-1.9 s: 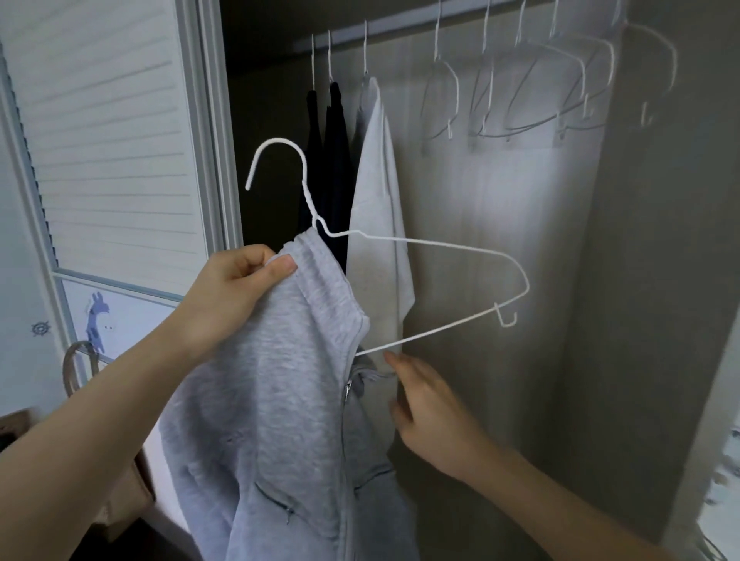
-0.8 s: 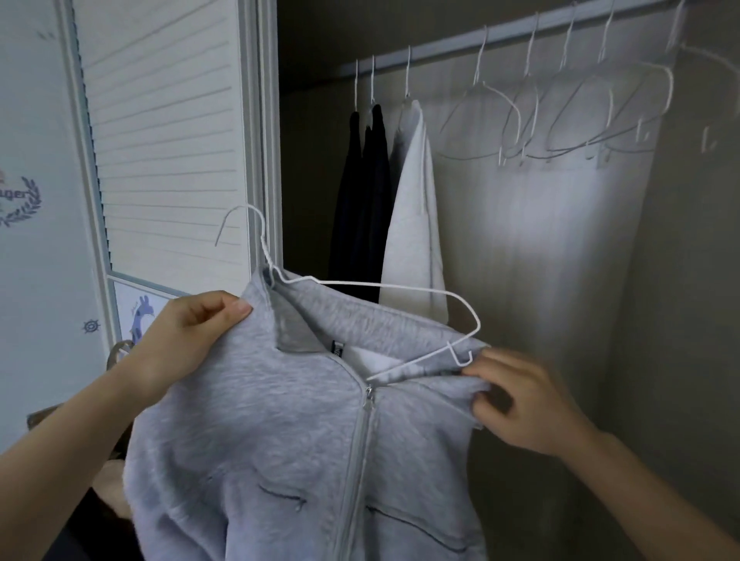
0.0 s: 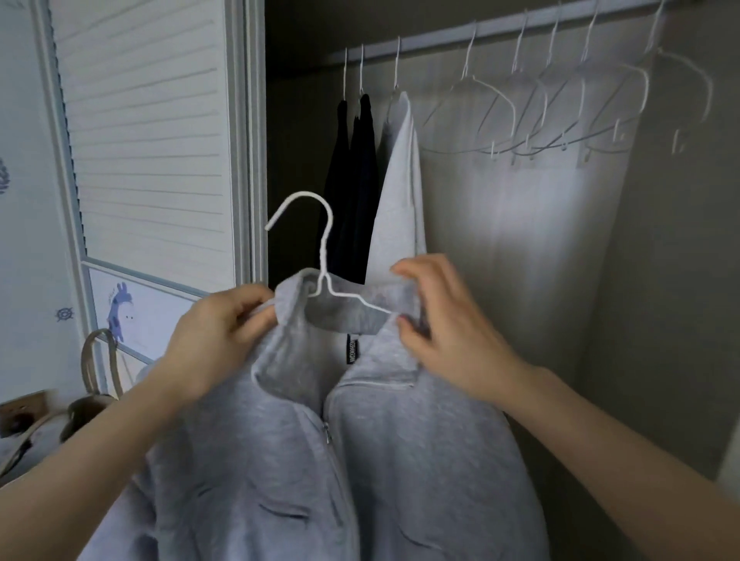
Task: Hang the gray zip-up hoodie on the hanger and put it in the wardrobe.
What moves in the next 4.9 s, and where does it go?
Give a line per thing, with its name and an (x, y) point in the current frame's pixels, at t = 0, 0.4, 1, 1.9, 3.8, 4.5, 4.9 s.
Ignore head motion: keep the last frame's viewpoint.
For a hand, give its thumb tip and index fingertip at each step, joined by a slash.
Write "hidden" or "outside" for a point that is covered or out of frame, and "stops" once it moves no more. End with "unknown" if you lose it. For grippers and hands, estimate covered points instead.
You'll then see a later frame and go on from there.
gray zip-up hoodie: (335, 451) (310, 449) (347, 437) (537, 391) (419, 201) (383, 235) (371, 288)
white wire hanger: (327, 289) (325, 284) (371, 278) (518, 219) (425, 76) (408, 68) (397, 68)
left hand: (280, 305)/(276, 317) (279, 295)/(274, 318) (313, 295)/(308, 312) (401, 256)/(416, 242) (402, 188)/(410, 138) (378, 210)/(375, 201) (332, 277)/(334, 260)
right hand: (397, 321)/(392, 279) (425, 314)/(429, 338) (448, 309)/(450, 336) (623, 259)/(604, 287) (424, 88)/(425, 90) (405, 109)/(412, 110) (381, 214)/(386, 204)

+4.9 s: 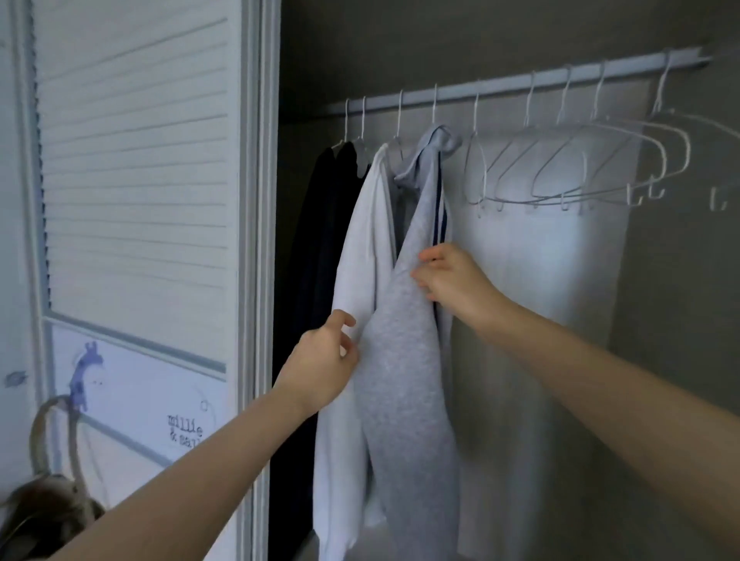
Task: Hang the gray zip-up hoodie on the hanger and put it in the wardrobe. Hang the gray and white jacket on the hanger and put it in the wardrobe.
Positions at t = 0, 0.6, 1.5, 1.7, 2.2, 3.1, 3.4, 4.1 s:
gray zip-up hoodie: (407, 359) (479, 447) stops
left hand: (354, 341)/(355, 322) outside unknown
right hand: (413, 271)/(415, 260) outside unknown

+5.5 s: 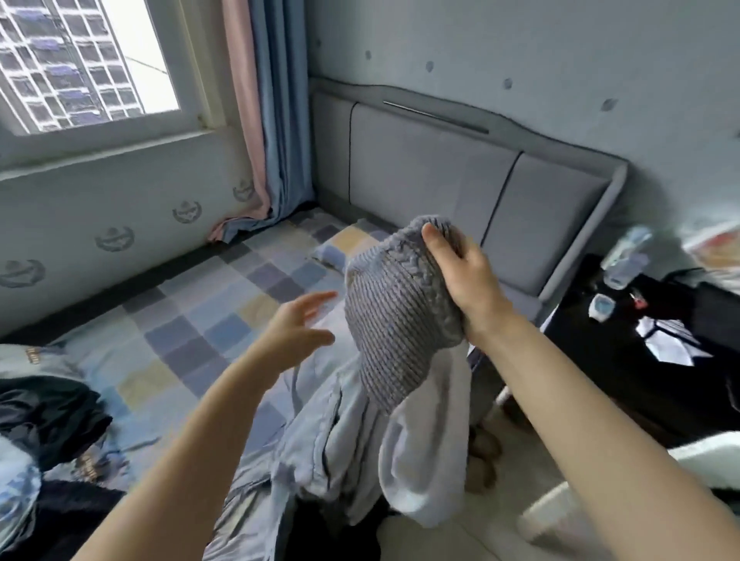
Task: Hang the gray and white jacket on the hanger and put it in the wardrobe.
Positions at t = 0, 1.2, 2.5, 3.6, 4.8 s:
gray and white jacket: (376, 393) outside outside hidden hidden
left hand: (333, 342)/(339, 293) outside outside unknown
right hand: (420, 224)/(408, 235) outside unknown

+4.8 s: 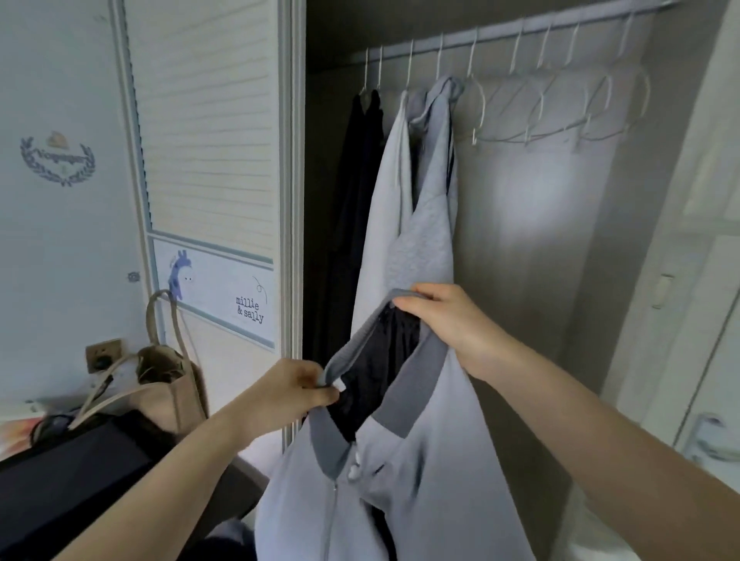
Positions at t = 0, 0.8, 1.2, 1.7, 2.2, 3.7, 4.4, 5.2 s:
gray and white jacket: (393, 463) (442, 339) (384, 306) (330, 259) (312, 265) (309, 434) (351, 447) (426, 432)
white wire hanger: (471, 81) (471, 81) (471, 81) (462, 80) (456, 67) (502, 358) (546, 334) (572, 329)
left hand: (335, 393)/(318, 402) (383, 333)/(375, 339) (337, 236)/(346, 237) (343, 205)/(347, 217) (323, 206)/(322, 217) (318, 329)/(321, 334) (344, 301)/(353, 309) (481, 333)/(422, 324)
right hand: (389, 298)/(397, 311) (422, 234)/(427, 252) (419, 265)/(438, 266) (483, 68)/(485, 79) (473, 83)/(464, 83) (454, 345)/(436, 360) (467, 321)/(452, 337) (490, 289)/(502, 330)

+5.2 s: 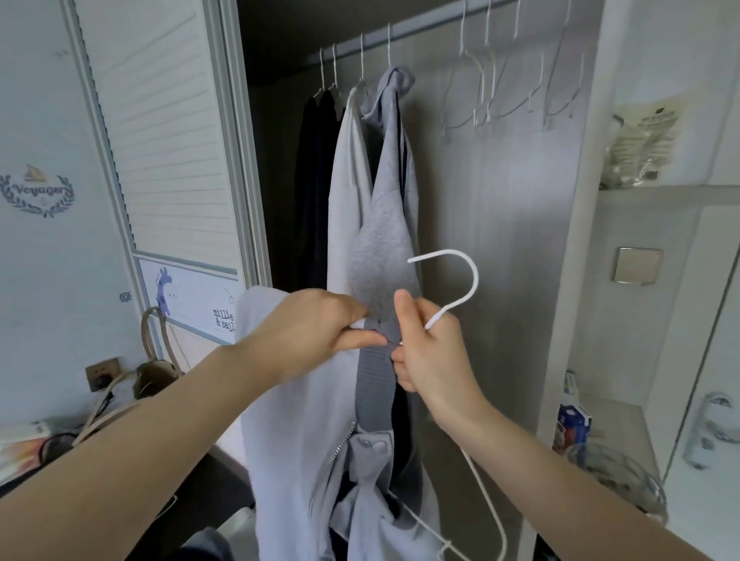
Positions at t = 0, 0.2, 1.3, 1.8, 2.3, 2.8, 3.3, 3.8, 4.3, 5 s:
gray zip-up hoodie: (385, 220) (385, 220) (385, 220) (385, 220) (385, 220) (385, 220) (385, 220) (385, 220) (385, 220) (379, 198)
gray and white jacket: (330, 445) (339, 456) (288, 403) (307, 418) (330, 418) (301, 414) (374, 381) (493, 314) (468, 263) (450, 191)
white wire hanger: (416, 335) (410, 322) (207, 247) (272, 321) (343, 276) (292, 258) (354, 223) (413, 114) (430, 53) (425, 42)
left hand: (385, 338)/(338, 331) (380, 330)/(335, 334) (202, 246)/(181, 301) (265, 337)/(205, 356) (255, 273)/(219, 326) (200, 274)/(179, 313) (262, 284)/(256, 298) (445, 276)/(444, 276) (465, 210)/(467, 195) (388, 184)/(403, 167)
right hand: (399, 290)/(408, 334) (402, 272)/(415, 297) (417, 316)/(416, 313) (440, 265)/(432, 271) (423, 274)/(410, 280) (398, 291)/(428, 307) (455, 251)/(436, 270) (510, 106)/(498, 127) (467, 42)/(473, 65) (453, 45)/(452, 50)

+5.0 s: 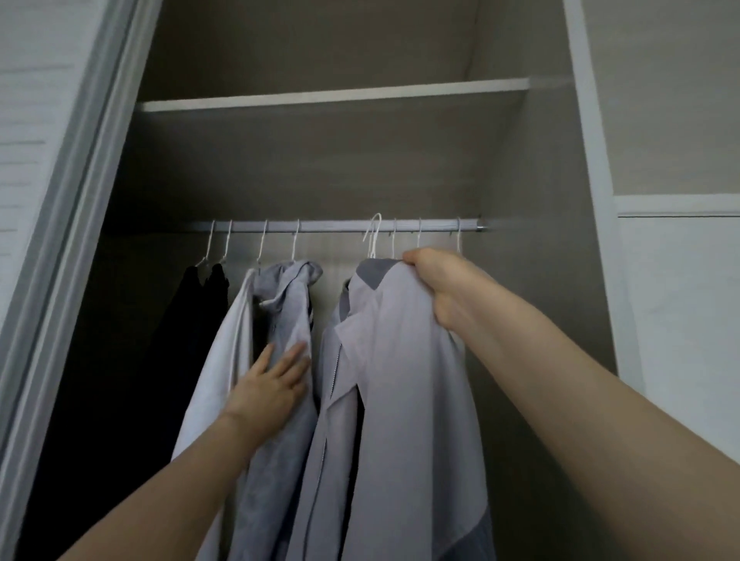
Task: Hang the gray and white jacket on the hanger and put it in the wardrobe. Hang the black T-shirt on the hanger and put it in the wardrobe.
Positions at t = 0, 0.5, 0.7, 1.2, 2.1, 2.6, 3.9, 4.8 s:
gray zip-up hoodie: (283, 416) (252, 429) (269, 508) (269, 508) (269, 508) (269, 508) hidden hidden
gray and white jacket: (399, 422) (360, 411) (341, 384) (328, 397) (330, 548) outside hidden hidden
white wire hanger: (373, 252) (338, 240) (337, 221) (329, 260) (333, 264) hidden hidden hidden
left hand: (292, 391)/(311, 367) (319, 356)/(311, 344) (336, 315)/(334, 297) (305, 380)/(315, 321) (206, 507)/(218, 506) unknown
right hand: (401, 261)/(394, 264) (354, 252)/(358, 253) (346, 231)/(352, 232) (332, 271)/(335, 275) (302, 363)/(315, 332) unknown

